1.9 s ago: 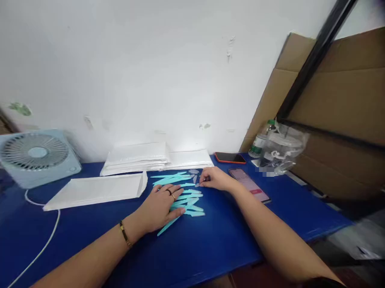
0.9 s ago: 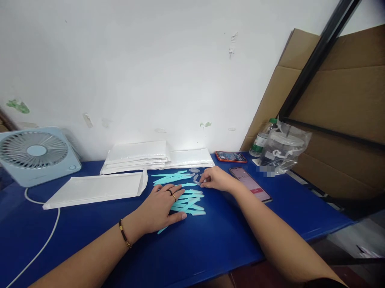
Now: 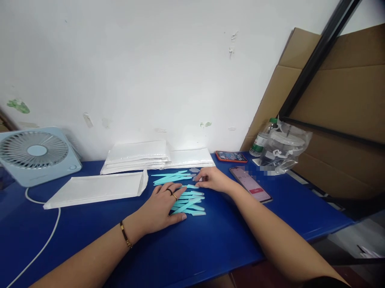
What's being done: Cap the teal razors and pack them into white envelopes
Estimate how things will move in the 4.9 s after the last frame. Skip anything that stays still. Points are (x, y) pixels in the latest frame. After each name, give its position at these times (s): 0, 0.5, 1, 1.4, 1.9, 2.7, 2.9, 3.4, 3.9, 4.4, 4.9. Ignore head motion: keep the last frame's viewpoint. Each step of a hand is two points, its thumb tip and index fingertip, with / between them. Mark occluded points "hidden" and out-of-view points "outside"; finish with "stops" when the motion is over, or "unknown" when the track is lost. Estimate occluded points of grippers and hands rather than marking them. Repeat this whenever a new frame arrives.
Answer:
left hand: (186, 216)/(189, 188) (174, 187)/(174, 179) (169, 185)/(167, 188) (171, 185)/(168, 188) (174, 184)/(174, 182) (180, 192)/(181, 186) (169, 178)/(171, 174) (160, 177)/(161, 179) (162, 174)/(161, 178) (165, 175)/(164, 179) (166, 180)/(167, 178)
right hand: (196, 186)/(195, 183) (199, 180)/(199, 181) (202, 181)/(199, 182) (198, 182)/(195, 184) (196, 176)/(194, 176) (194, 183)/(195, 183) (207, 169)/(205, 170) (204, 177)/(204, 176) (198, 173)/(200, 172) (193, 177)/(194, 176) (199, 172)/(197, 170)

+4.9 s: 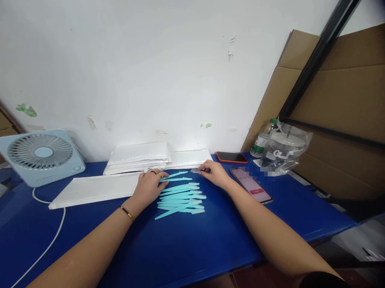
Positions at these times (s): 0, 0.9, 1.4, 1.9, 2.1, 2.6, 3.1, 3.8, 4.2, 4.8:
bunch of teal razors: (180, 198) (180, 198) (180, 198) (180, 198) (180, 198) (180, 198) (185, 202) (174, 212) (182, 206) (173, 208)
left hand: (167, 181)/(168, 178) (169, 183)/(167, 185) (176, 186)/(176, 178) (180, 190)/(179, 179) (181, 190)/(179, 180) (180, 195)/(180, 178) (180, 205)/(181, 200) (190, 190)/(189, 198) (182, 200)/(180, 198) (168, 200)/(167, 196)
right hand: (199, 173)/(198, 171) (191, 180)/(191, 180) (199, 173)/(198, 174) (194, 176)/(194, 176) (193, 177)/(193, 176) (192, 178)/(192, 176) (193, 208)/(186, 199) (161, 179)/(168, 186) (190, 196)/(188, 192) (185, 200)/(184, 199)

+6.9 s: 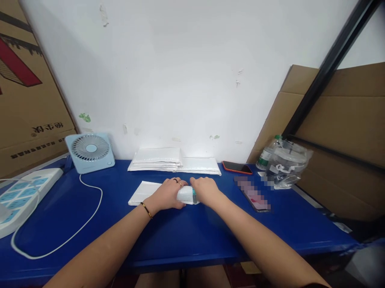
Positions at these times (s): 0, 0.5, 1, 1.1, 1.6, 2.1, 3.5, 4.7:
bunch of teal razors: (194, 194) (192, 184) (187, 196) (190, 195) (190, 193) (180, 226) (163, 234) hidden
white padded envelope: (161, 194) (160, 192) (155, 196) (155, 195) (161, 190) (163, 203) (152, 207) (153, 210)
left hand: (184, 207)/(188, 188) (180, 192)/(181, 186) (181, 203)/(187, 184) (181, 205)/(188, 184) (183, 201)/(183, 200) (165, 225)/(173, 226) (151, 259)/(159, 254) (152, 257)/(158, 247)
right hand: (198, 191)/(193, 186) (192, 174)/(188, 166) (186, 184)/(181, 177) (189, 184)/(182, 177) (200, 192)/(193, 189) (201, 225)/(192, 219) (158, 247)/(155, 212) (177, 233)/(167, 216)

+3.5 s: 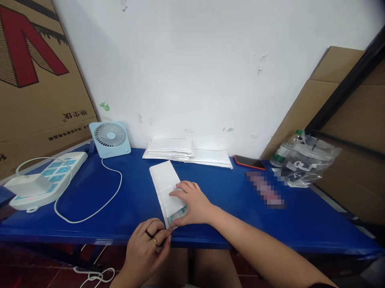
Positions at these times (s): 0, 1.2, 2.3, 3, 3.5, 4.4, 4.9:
white padded envelope: (168, 190) (169, 193) (172, 191) (216, 151) stops
white padded envelope: (170, 146) (170, 146) (170, 146) (170, 146) (168, 143) (157, 171) (190, 144)
left hand: (166, 234)/(173, 231) (168, 233)/(172, 225) (172, 207)/(165, 213) (170, 204)/(167, 210) (171, 206)/(167, 213) (153, 162)/(155, 161) (205, 152)/(189, 136)
right hand: (172, 225)/(169, 195) (190, 216)/(180, 200) (182, 214)/(174, 209) (231, 153)/(234, 153) (192, 141)/(196, 145) (190, 195)/(185, 194) (206, 167)/(199, 167)

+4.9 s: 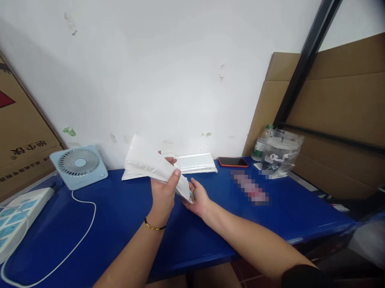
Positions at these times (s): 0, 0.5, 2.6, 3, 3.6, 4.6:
white padded envelope: (156, 166) (162, 160) (139, 175) (133, 181) (123, 193) (123, 193)
bunch of teal razors: hidden hidden (191, 197) (178, 195) (192, 193) (189, 200)
left hand: (177, 169)/(160, 154) (178, 166)/(160, 149) (141, 170)/(146, 170) unknown

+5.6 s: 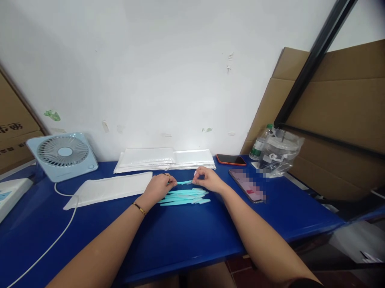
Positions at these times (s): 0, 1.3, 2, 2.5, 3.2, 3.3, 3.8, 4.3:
left hand: (178, 183)/(178, 186) (181, 189)/(178, 190) (178, 188)/(176, 190) (171, 181)/(169, 183) (177, 186)/(175, 190) (174, 183)/(172, 186) (169, 200)/(167, 199) (179, 182)/(176, 184)
right hand: (193, 182)/(194, 182) (197, 190)/(199, 188) (195, 190)/(197, 189) (201, 181)/(202, 181) (195, 187)/(197, 185) (197, 184)/(199, 182) (194, 188)/(195, 188) (193, 186)/(195, 185)

